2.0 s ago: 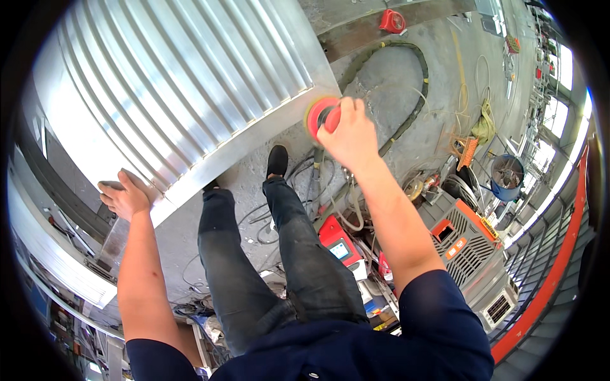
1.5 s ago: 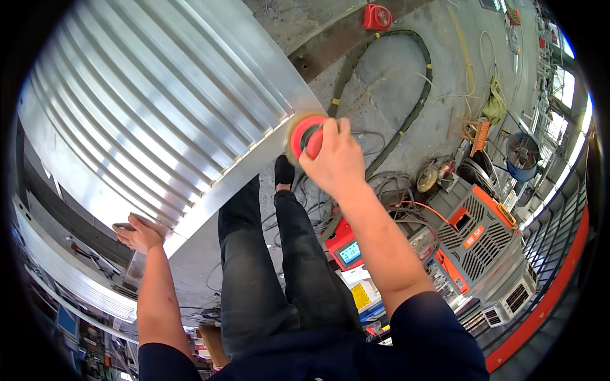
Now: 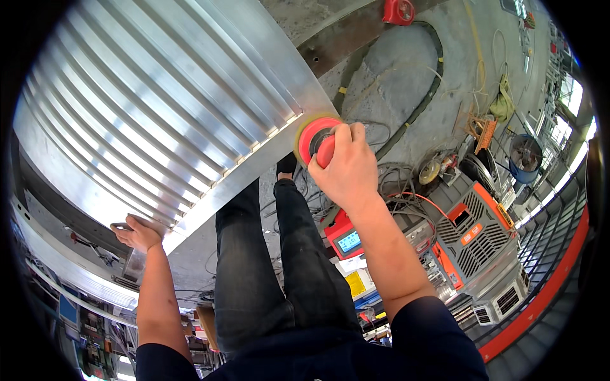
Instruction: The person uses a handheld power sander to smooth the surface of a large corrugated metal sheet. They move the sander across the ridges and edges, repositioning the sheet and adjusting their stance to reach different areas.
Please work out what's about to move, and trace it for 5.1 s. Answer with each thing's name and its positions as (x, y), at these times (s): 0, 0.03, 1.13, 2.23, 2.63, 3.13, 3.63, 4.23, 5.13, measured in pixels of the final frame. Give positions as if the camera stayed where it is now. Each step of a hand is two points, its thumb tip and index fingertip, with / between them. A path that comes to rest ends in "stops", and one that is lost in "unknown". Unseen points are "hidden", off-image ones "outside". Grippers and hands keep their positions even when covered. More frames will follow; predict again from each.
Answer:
red pneumatic orbital sander: (319, 142) (320, 142) (338, 71) (329, 83) (339, 77) (342, 80) (315, 131) (316, 144) (324, 132)
right hand: (318, 154)/(340, 134) (319, 154)/(340, 133) (334, 91)/(353, 65) (332, 92)/(348, 66) (337, 92)/(353, 68) (339, 98)/(357, 73) (313, 148)/(334, 126) (313, 157)/(336, 140) (316, 152)/(339, 134)

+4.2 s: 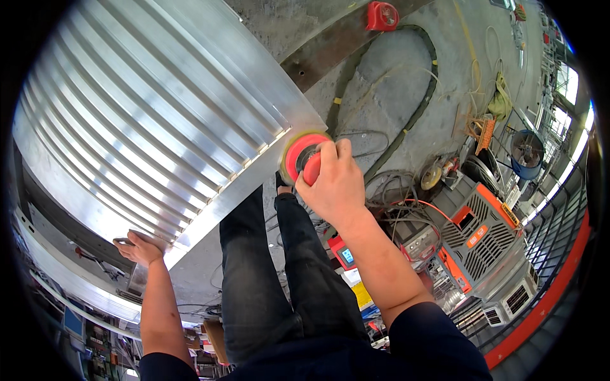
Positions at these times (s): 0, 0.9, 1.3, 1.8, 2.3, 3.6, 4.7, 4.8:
red pneumatic orbital sander: (307, 159) (314, 147) (306, 157) (310, 158) (320, 127) (320, 96) (327, 87) (325, 95)
right hand: (305, 172)/(326, 154) (307, 167)/(328, 148) (305, 170)/(325, 148) (309, 171)/(326, 149) (318, 145)/(335, 120) (327, 101)/(331, 74) stops

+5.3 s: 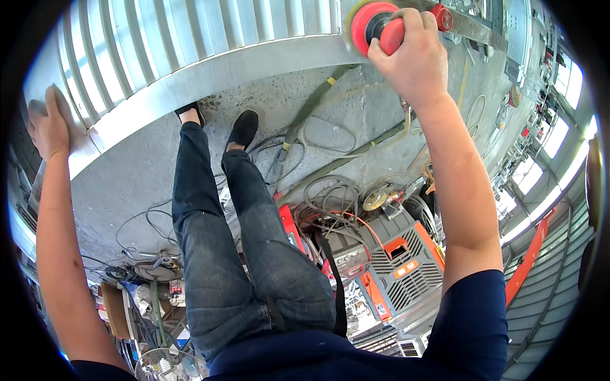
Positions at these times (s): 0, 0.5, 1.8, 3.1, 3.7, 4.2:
red pneumatic orbital sander: (379, 30) (379, 30) (358, 32) (114, 129) (111, 117) (110, 139)
right hand: (379, 38)/(400, 16) (376, 40)/(396, 18) (344, 47)/(377, 34) (122, 144)/(130, 112) (126, 122)/(133, 92) (126, 143)/(131, 116)

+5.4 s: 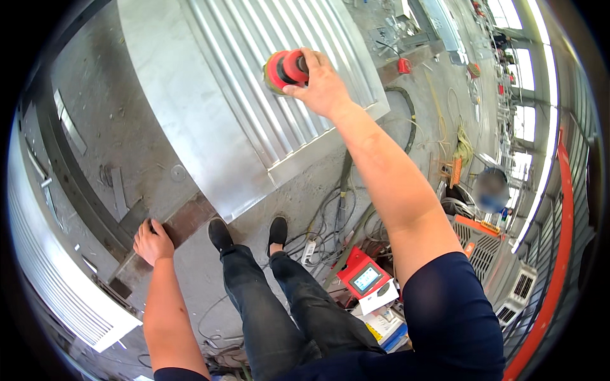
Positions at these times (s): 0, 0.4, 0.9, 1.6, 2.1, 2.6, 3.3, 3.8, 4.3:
left hand: (153, 222)/(146, 222) (149, 219)/(144, 219) (130, 217)/(112, 211) (239, 277)/(223, 269) (273, 244)/(262, 236) (420, 151)/(407, 145) (444, 165)/(436, 158) (399, 238)/(398, 231) (347, 332)/(348, 320)
right hand: (287, 90)/(306, 49) (329, 173)/(353, 143) (306, 345)/(310, 340) (298, 346)/(294, 343) (327, 341)/(321, 342) (390, 310)/(378, 310) (309, 350)/(297, 348) (214, 354)/(204, 349) (177, 378)/(169, 367)

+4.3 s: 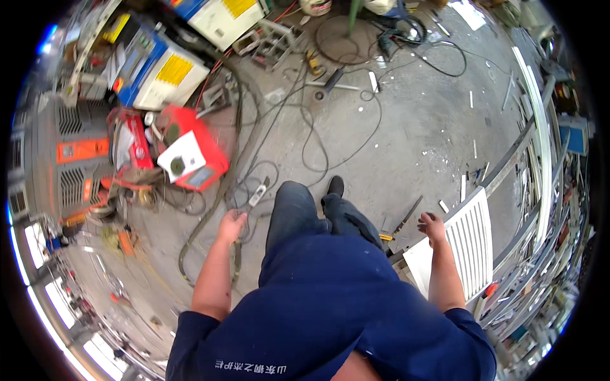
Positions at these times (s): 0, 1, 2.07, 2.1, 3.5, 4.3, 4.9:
black and silver angle grinder: (331, 82) (329, 81) (383, 150) (385, 154) (278, 346) (296, 306) (300, 300)
left hand: (245, 216)/(242, 217) (321, 101)/(302, 91) (380, 174)/(362, 145) (383, 177)/(362, 148) (310, 333)/(290, 332) (288, 309)/(282, 294) (290, 306)/(285, 294)
right hand: (421, 215)/(420, 215) (377, 263)/(372, 268) (394, 169)/(380, 136) (393, 171)/(378, 139) (253, 339)/(259, 336) (293, 300)/(287, 299) (294, 297)/(290, 297)

